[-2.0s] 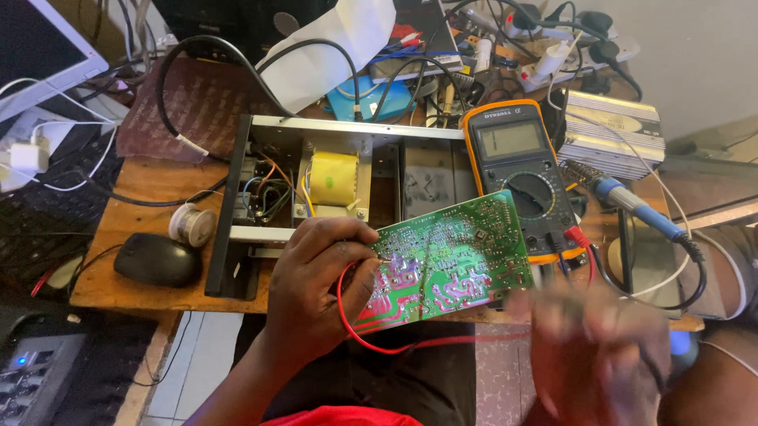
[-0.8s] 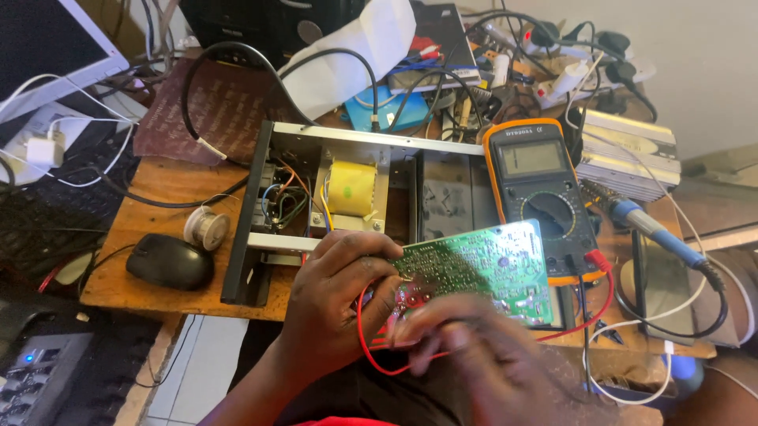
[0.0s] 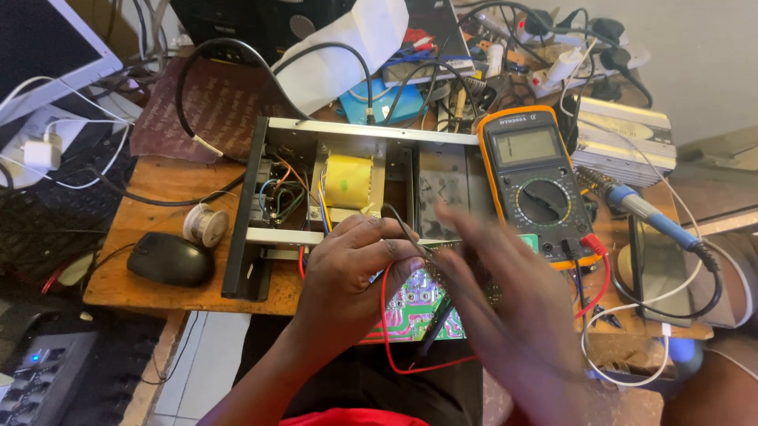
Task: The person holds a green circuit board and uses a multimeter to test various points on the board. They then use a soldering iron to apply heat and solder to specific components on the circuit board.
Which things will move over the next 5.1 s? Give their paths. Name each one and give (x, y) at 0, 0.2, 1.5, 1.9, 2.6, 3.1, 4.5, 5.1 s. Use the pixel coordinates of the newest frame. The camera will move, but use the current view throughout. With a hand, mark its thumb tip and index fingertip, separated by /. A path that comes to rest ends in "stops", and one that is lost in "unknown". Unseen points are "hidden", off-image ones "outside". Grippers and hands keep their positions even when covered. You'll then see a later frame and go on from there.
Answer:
green circuit board: (436, 292) (450, 287) stops
black multimeter probe: (435, 327) (430, 336) (474, 331) (458, 320) (454, 314) (456, 314) (466, 324) (467, 323)
red multimeter probe with lead: (388, 270) (390, 267) (371, 267) (368, 273) (370, 272) (370, 274) (373, 285) (375, 283)
left hand: (421, 260)/(423, 256) (421, 260)/(421, 257) (402, 263)/(391, 272) (397, 273)/(386, 280) (397, 271)/(386, 280) (394, 273)/(387, 278) (407, 284)/(393, 289) (407, 280)/(393, 288)
right hand: (437, 261)/(443, 206) (431, 310)/(458, 255) (466, 324)/(459, 315) (449, 314)/(452, 314) (449, 310)/(451, 308) (448, 307)/(453, 307) (458, 314)/(460, 317) (459, 312)/(461, 314)

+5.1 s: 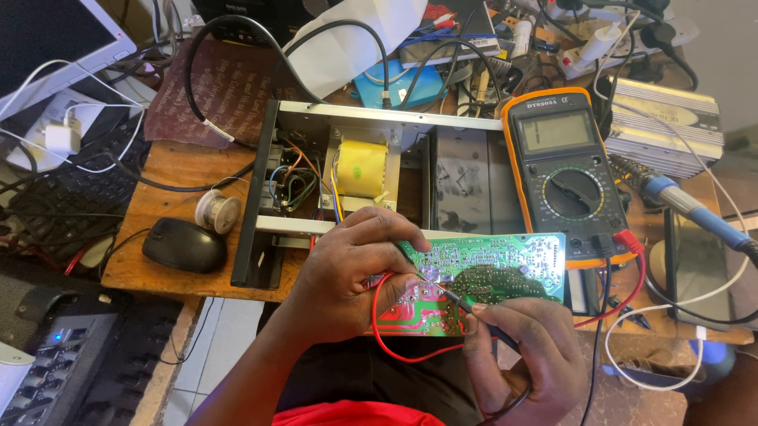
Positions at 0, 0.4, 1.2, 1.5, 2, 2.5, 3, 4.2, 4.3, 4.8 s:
black multimeter probe: (484, 322) (480, 322) (480, 320) (481, 320) (480, 320) (481, 319) (480, 318) (478, 321) (477, 322) (506, 348)
right hand: (476, 310)/(478, 312) (472, 313)/(477, 315) (471, 310)/(475, 312) (472, 311)/(475, 311) (473, 311)/(474, 313) (474, 311)/(476, 315) (473, 308)/(475, 313) (468, 306)/(469, 311) (463, 312)/(470, 312) (467, 341)/(451, 347)

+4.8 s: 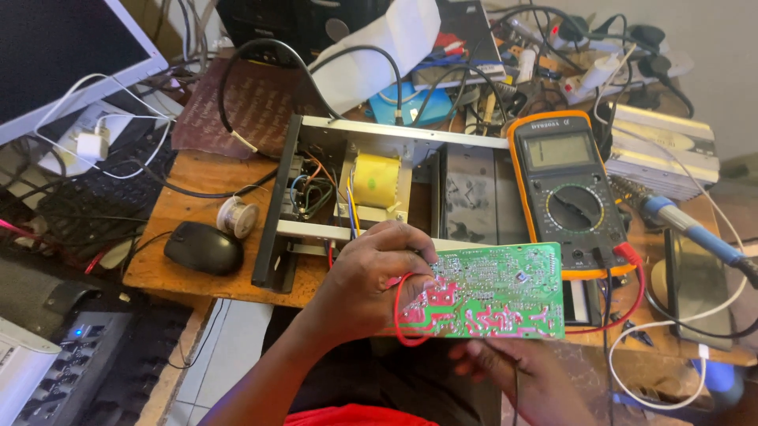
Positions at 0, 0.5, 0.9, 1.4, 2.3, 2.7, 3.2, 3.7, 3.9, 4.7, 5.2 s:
green circuit board: (471, 292) (469, 261) (440, 189) (451, 206) (453, 219) (458, 217) (463, 214) (462, 209) (465, 212) (462, 205) (468, 207)
black multimeter probe: (509, 357) (521, 334) (531, 237) (530, 274) (520, 284) (525, 251) (500, 255) (494, 263) (491, 268) (481, 261) (485, 265)
red multimeter probe with lead: (405, 278) (342, 250) (312, 232) (344, 255) (376, 226) (377, 228) (386, 232) (383, 243) (383, 246) (386, 252) (389, 254)
left hand: (435, 278)/(428, 284) (388, 254)/(384, 258) (344, 226)/(344, 234) (374, 250)/(378, 250) (401, 217)/(400, 228) (407, 216)/(405, 225) (414, 217)/(412, 223) (408, 220)/(409, 227) (409, 217)/(410, 229) (412, 216)/(415, 222) (415, 217)/(418, 218)
right hand: (472, 350)/(456, 355) (486, 318)/(455, 344) (490, 194)/(474, 259) (517, 253)/(495, 226) (494, 253)/(499, 264) (503, 254)/(517, 222) (480, 244)/(482, 235) (477, 250)/(483, 251) (475, 258)/(483, 258) (459, 250)/(468, 249) (459, 249)/(465, 252)

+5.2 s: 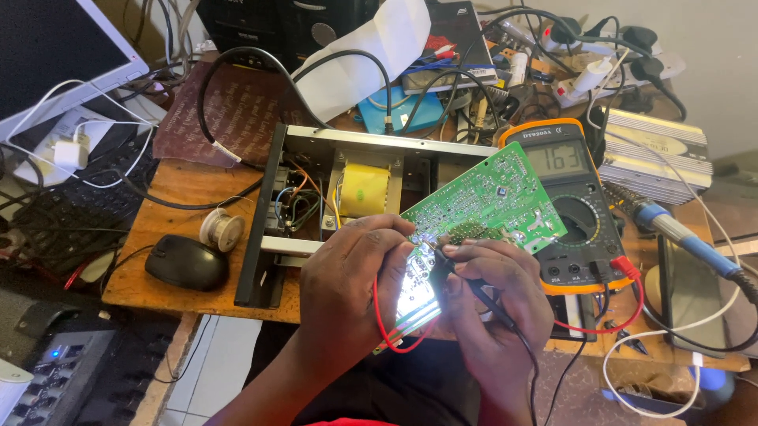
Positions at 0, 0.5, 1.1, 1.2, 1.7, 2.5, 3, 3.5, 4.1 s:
black multimeter probe: (478, 291) (474, 292) (476, 293) (477, 293) (477, 293) (487, 295) (493, 297) stops
left hand: (404, 242)/(407, 243) (411, 244)/(412, 241) (412, 245)/(414, 242) (413, 247)/(414, 242) (413, 246)/(414, 244) (400, 245)/(404, 253) (411, 256)/(408, 260) (411, 251)/(411, 254) (414, 249)/(412, 251)
right hand: (451, 274)/(458, 277) (446, 278)/(452, 278) (448, 276)/(454, 277) (447, 275)/(456, 278) (450, 274)/(456, 277) (465, 284)/(470, 280) stops

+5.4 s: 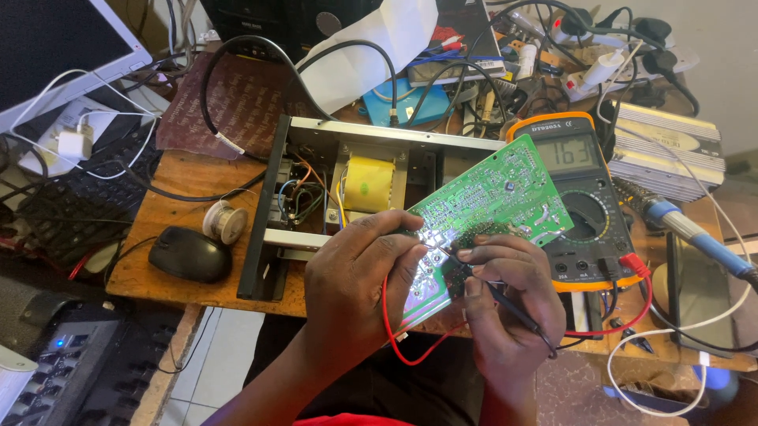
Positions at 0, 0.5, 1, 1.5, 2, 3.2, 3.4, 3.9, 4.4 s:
green circuit board: (467, 228) (466, 229) (468, 237) (456, 245) (447, 242) (441, 248) (441, 246) (438, 245) (433, 247)
black multimeter probe: (500, 296) (506, 299) (536, 330) (502, 342) (452, 348) (429, 345) (423, 338) (409, 342) (405, 339)
red multimeter probe with lead: (386, 279) (381, 281) (377, 272) (343, 243) (336, 237) stops
left hand: (419, 243)/(417, 245) (415, 245)/(415, 251) (406, 238)/(414, 236) (393, 236)/(397, 243) (384, 228)/(392, 236) (381, 226)/(390, 233) stops
right hand: (471, 276)/(478, 281) (477, 282)/(485, 279) (513, 321)/(514, 311) (477, 326)/(478, 314) (426, 333)/(433, 331) (406, 325)/(410, 325) (404, 321)/(409, 319) (384, 317)/(394, 317) (386, 317)/(392, 322)

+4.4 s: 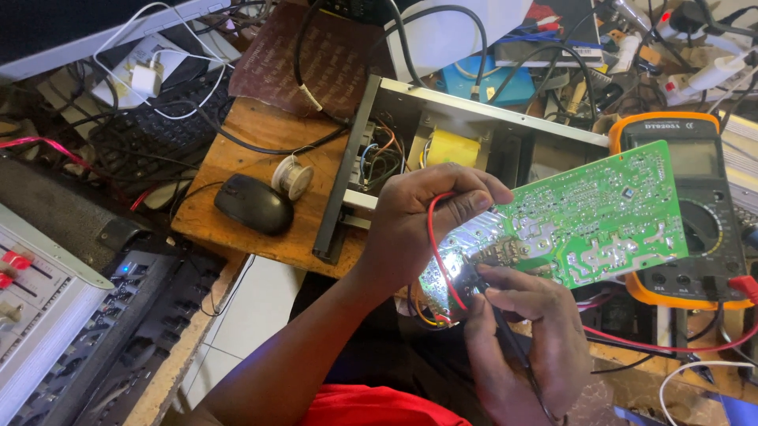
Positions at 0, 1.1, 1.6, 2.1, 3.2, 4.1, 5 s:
green circuit board: (550, 232) (555, 231) (558, 231) (555, 201) (577, 252) (549, 151) (547, 177)
black multimeter probe: (500, 323) (515, 341) (597, 373) (604, 299) (587, 346) (647, 193) (622, 261)
red multimeter probe with lead: (436, 201) (437, 200) (437, 200) (418, 196) (458, 228) (378, 187) (419, 186)
left hand: (489, 198)/(498, 209) (490, 198)/(499, 205) (492, 198)/(497, 207) (464, 183)/(467, 195) (497, 220)/(496, 223) (433, 164)/(439, 170) (458, 168)/(458, 181)
right hand: (478, 297)/(488, 303) (496, 326)/(503, 325) (556, 367)/(551, 352) (576, 253)/(570, 251) (570, 360)/(561, 318) (596, 178)/(599, 181) (588, 234)/(595, 220)

